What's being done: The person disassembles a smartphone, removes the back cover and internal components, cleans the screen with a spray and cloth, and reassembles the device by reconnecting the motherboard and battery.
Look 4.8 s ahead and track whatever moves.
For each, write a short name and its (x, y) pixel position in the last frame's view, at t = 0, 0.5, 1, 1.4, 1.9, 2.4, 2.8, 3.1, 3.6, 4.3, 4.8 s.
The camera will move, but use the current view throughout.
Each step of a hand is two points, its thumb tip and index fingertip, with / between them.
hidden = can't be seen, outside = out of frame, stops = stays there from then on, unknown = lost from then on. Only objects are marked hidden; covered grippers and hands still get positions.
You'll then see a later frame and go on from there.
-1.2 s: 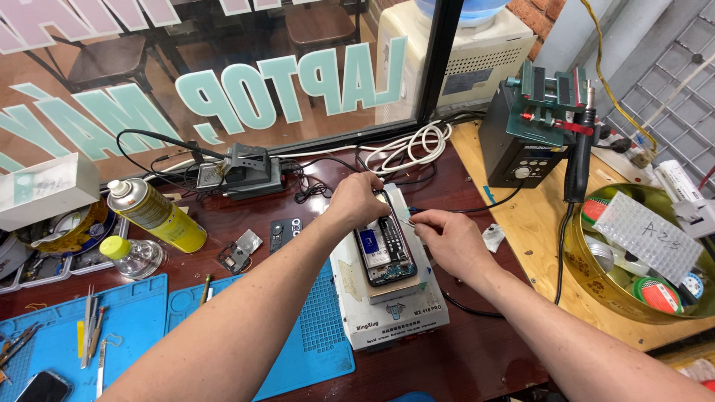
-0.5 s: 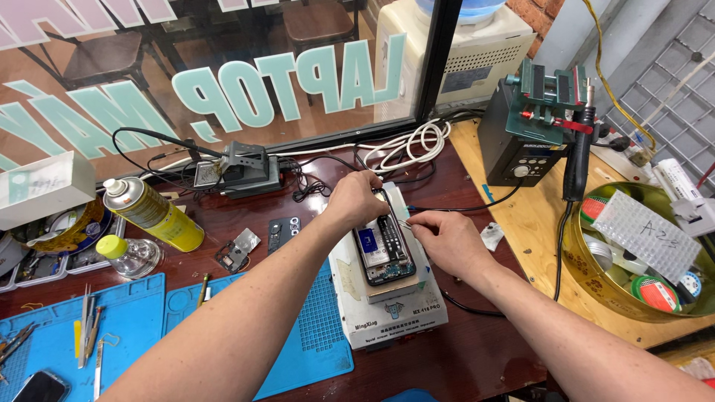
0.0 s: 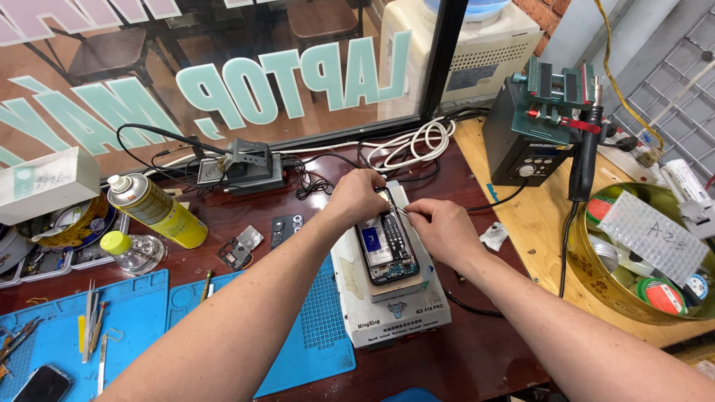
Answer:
thin white power test cable: (401, 210) (402, 211) (402, 211) (402, 212) (401, 212) (401, 211) (402, 211) (410, 206) (408, 187) (397, 187) (407, 191)
right hand: (410, 215)/(406, 210) (410, 216)/(405, 211) (409, 217)/(404, 214) (409, 217)/(404, 214) (408, 217)/(405, 215) (408, 216)/(405, 214) (411, 217)/(407, 214) (410, 210)/(409, 208) (397, 207)/(398, 208) (398, 212)/(402, 211) (402, 211)/(407, 211)

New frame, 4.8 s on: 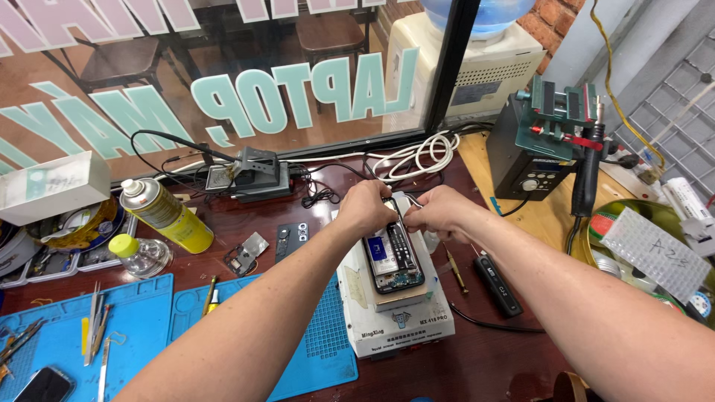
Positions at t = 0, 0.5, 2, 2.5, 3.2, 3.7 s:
thin white power test cable: (412, 202) (402, 205) (425, 246) stops
left hand: (395, 218)/(386, 194) (395, 219)/(386, 195) (394, 292)/(388, 286) (398, 289)/(400, 274) (397, 288)/(398, 286) (394, 291)/(394, 279)
right hand: (406, 221)/(412, 222) (406, 227)/(412, 229) (418, 271)/(420, 265) (422, 269)/(422, 266) (418, 275)/(420, 267) (420, 274)/(421, 266)

